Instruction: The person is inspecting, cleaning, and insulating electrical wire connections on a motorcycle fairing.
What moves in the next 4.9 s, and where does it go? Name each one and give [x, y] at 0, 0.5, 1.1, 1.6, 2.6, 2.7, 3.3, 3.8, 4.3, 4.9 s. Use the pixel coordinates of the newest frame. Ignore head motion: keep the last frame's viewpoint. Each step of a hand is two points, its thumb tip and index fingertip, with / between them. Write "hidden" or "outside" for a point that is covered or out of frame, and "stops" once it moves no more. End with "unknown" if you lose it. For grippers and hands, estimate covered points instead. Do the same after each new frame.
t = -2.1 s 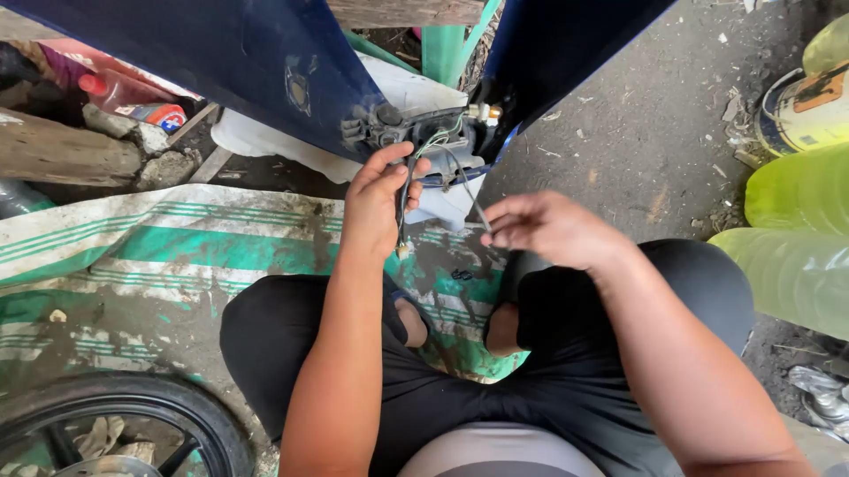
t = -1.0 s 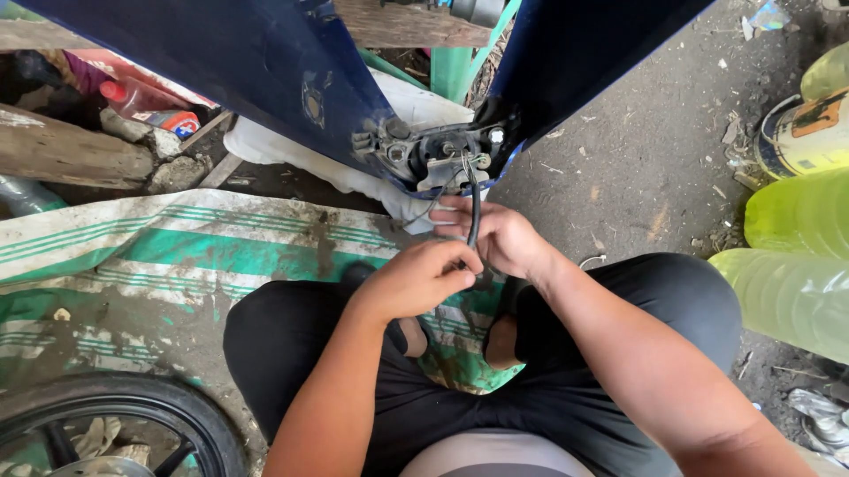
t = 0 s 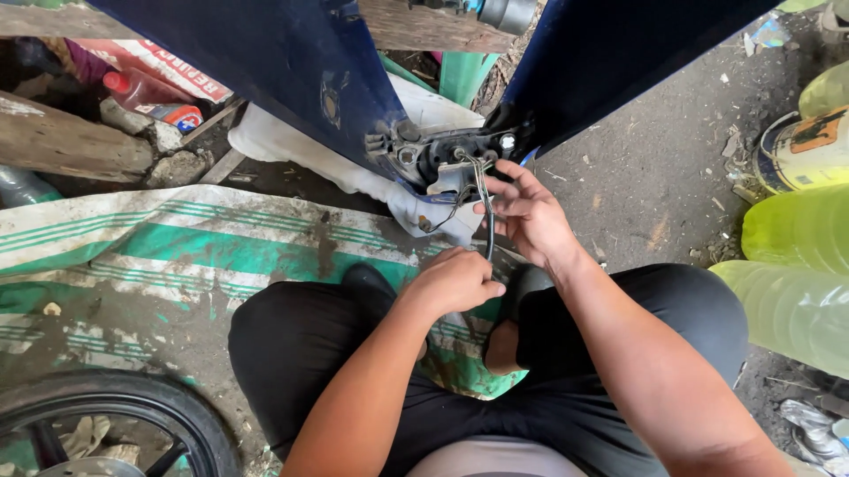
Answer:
black-sleeved wire harness with white connector: [490, 223] [503, 215] [489, 217] [507, 212] [498, 205] [519, 189] [546, 167] [477, 196] [471, 190] [466, 197]
left hand: [499, 284]/[468, 298] [505, 264]/[498, 277] [468, 218]/[461, 198] [460, 215]/[462, 197] [454, 199]/[455, 163] [447, 205]/[450, 173] [470, 219]/[469, 204] [471, 187]/[470, 178] [454, 199]/[461, 180] [443, 198]/[456, 177]
right hand: [503, 209]/[500, 163] [497, 212]/[484, 180] [495, 214]/[480, 184] [517, 203]/[493, 176] [482, 214]/[494, 195] [500, 191]/[502, 182] [548, 161]/[522, 161] [496, 209]/[491, 180] [517, 213]/[531, 169] [499, 218]/[497, 210]

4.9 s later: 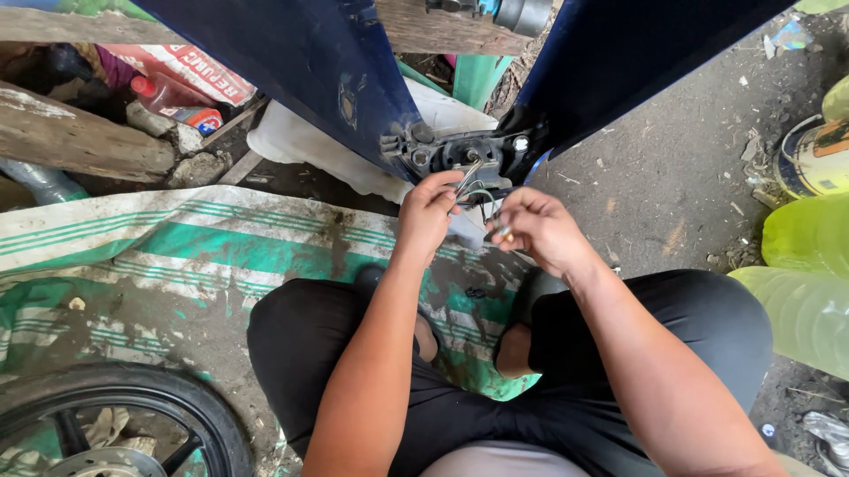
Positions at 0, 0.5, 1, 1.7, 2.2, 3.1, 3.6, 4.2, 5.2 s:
black-sleeved wire harness with white connector: [471, 196] [472, 199] [470, 200] [486, 209] [457, 220] [467, 210] [476, 222] [501, 216] [452, 204]
left hand: [449, 197]/[461, 177] [464, 194]/[464, 188] [451, 198]/[462, 187] [460, 239]/[472, 234] [425, 275]/[425, 256] [456, 229]/[463, 237] [469, 282]/[462, 253] [486, 271]/[478, 260] [439, 237]/[448, 276]
right hand: [503, 217]/[501, 209] [484, 215]/[492, 190] [484, 222]/[483, 224] [525, 175]/[522, 185] [503, 197]/[491, 189] [501, 193]/[496, 185] [504, 194]/[502, 190] [498, 221]/[482, 240] [453, 185]/[442, 206]

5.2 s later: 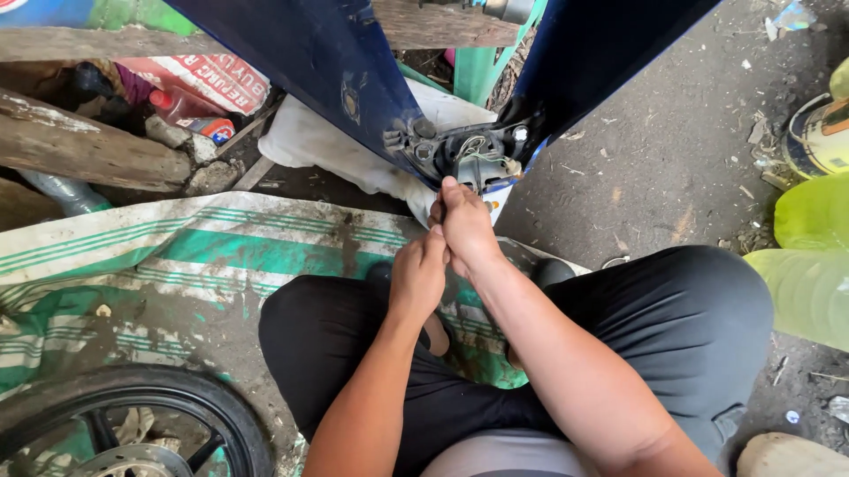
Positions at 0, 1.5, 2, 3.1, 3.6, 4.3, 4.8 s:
black-sleeved wire harness with white connector: [448, 196] [474, 209] [485, 207] [495, 210] [491, 203] [486, 209] [478, 207]
left hand: [436, 229]/[446, 269] [475, 230]/[475, 249] [487, 243]/[483, 260] [500, 253]/[489, 260] [488, 252]/[475, 262] [485, 265]/[479, 242] [452, 179]/[458, 199]
right hand: [449, 177]/[438, 199] [476, 148]/[469, 176] [485, 136]/[481, 158] [493, 151]/[488, 172] [504, 149]/[500, 185] [504, 180]/[509, 195] [504, 176]/[509, 199]

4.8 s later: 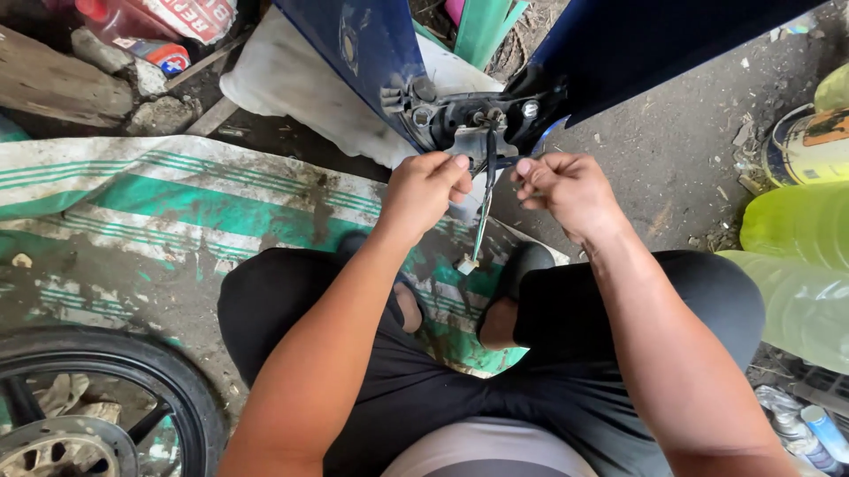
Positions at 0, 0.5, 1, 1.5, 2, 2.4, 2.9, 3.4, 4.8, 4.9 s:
black-sleeved wire harness with white connector: [488, 189] [490, 184] [491, 181] [489, 184] [482, 186] [452, 177] [462, 186] [471, 191] [502, 191] [508, 191]
left hand: [465, 156]/[468, 178] [472, 170]/[468, 157] [496, 190]/[485, 160] [482, 170]/[485, 158] [493, 183]/[483, 174] [460, 164]/[464, 162] [467, 192]/[461, 174] [474, 157]/[473, 173] [489, 145]/[487, 153] [480, 148]/[506, 136]
right hand: [520, 158]/[522, 184] [520, 169]/[522, 179] [505, 176]/[498, 182] [517, 162]/[508, 171] [505, 203]/[495, 200] [488, 212]/[485, 211] [486, 219]/[481, 220] [496, 209]/[480, 204] [512, 227]/[498, 240] [517, 220]/[504, 231]

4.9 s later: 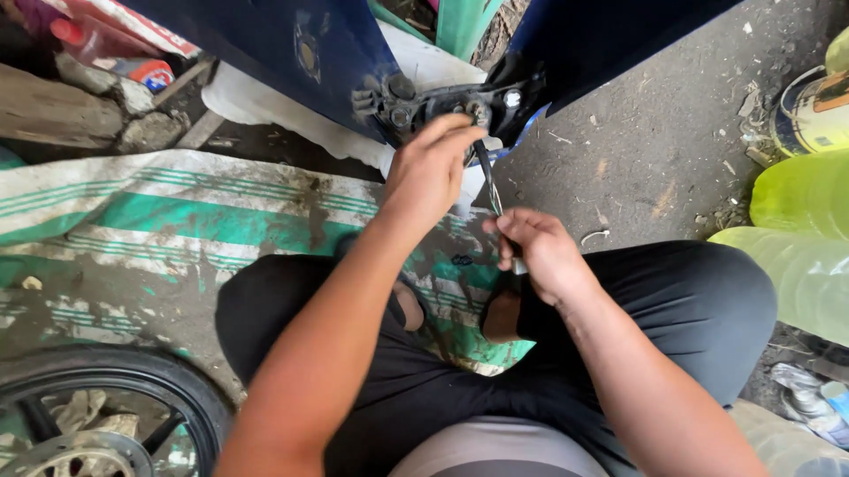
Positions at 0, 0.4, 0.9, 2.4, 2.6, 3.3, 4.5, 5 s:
black-sleeved wire harness with white connector: [492, 189] [520, 182] [495, 195] [477, 195] [475, 196] [477, 198] [481, 185] [479, 188]
left hand: [460, 148]/[486, 134] [499, 164]/[504, 141] [499, 211]/[491, 198] [453, 213]/[462, 207] [454, 213]/[466, 209] [471, 219]/[465, 191] [473, 213]/[474, 170] [468, 201]/[466, 185]
right hand: [504, 219]/[491, 230] [535, 210]/[523, 215] [507, 188]/[506, 199] [482, 195]/[483, 209] [484, 197]/[483, 208] [483, 210]/[484, 210] [487, 194]/[488, 195] [483, 195]/[483, 192]

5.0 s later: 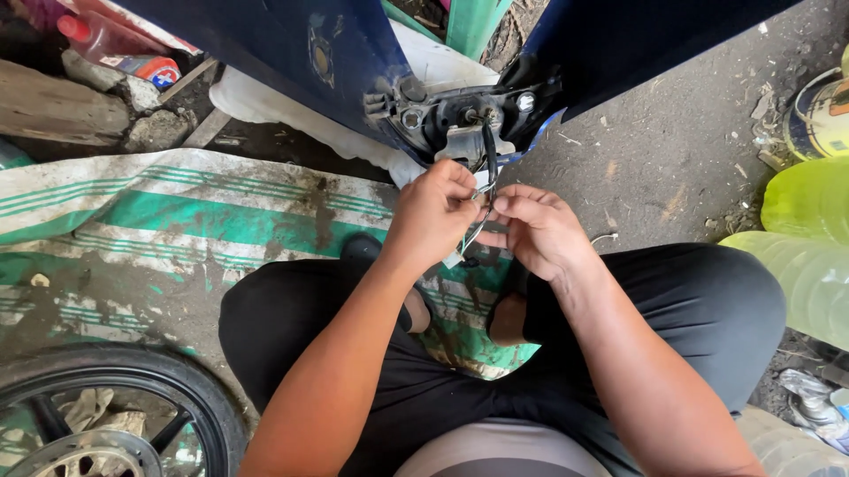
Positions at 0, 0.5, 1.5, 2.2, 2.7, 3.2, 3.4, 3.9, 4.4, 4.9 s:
left hand: [477, 208]/[475, 191] [473, 211]/[473, 174] [476, 207]/[464, 175] [473, 203]/[470, 174] [472, 215]/[468, 182] [458, 203]/[464, 179] [456, 187]/[459, 168] [486, 212]/[473, 165] [468, 191]/[455, 151] [463, 199]/[464, 167]
right hand: [493, 202]/[492, 199] [497, 207]/[498, 191] [491, 192]/[487, 200] [503, 189]/[500, 203] [482, 190]/[481, 208] [467, 221]/[473, 222] [471, 225]/[475, 221] [486, 207]/[480, 219] [483, 216]/[481, 223] [485, 216]/[478, 221]

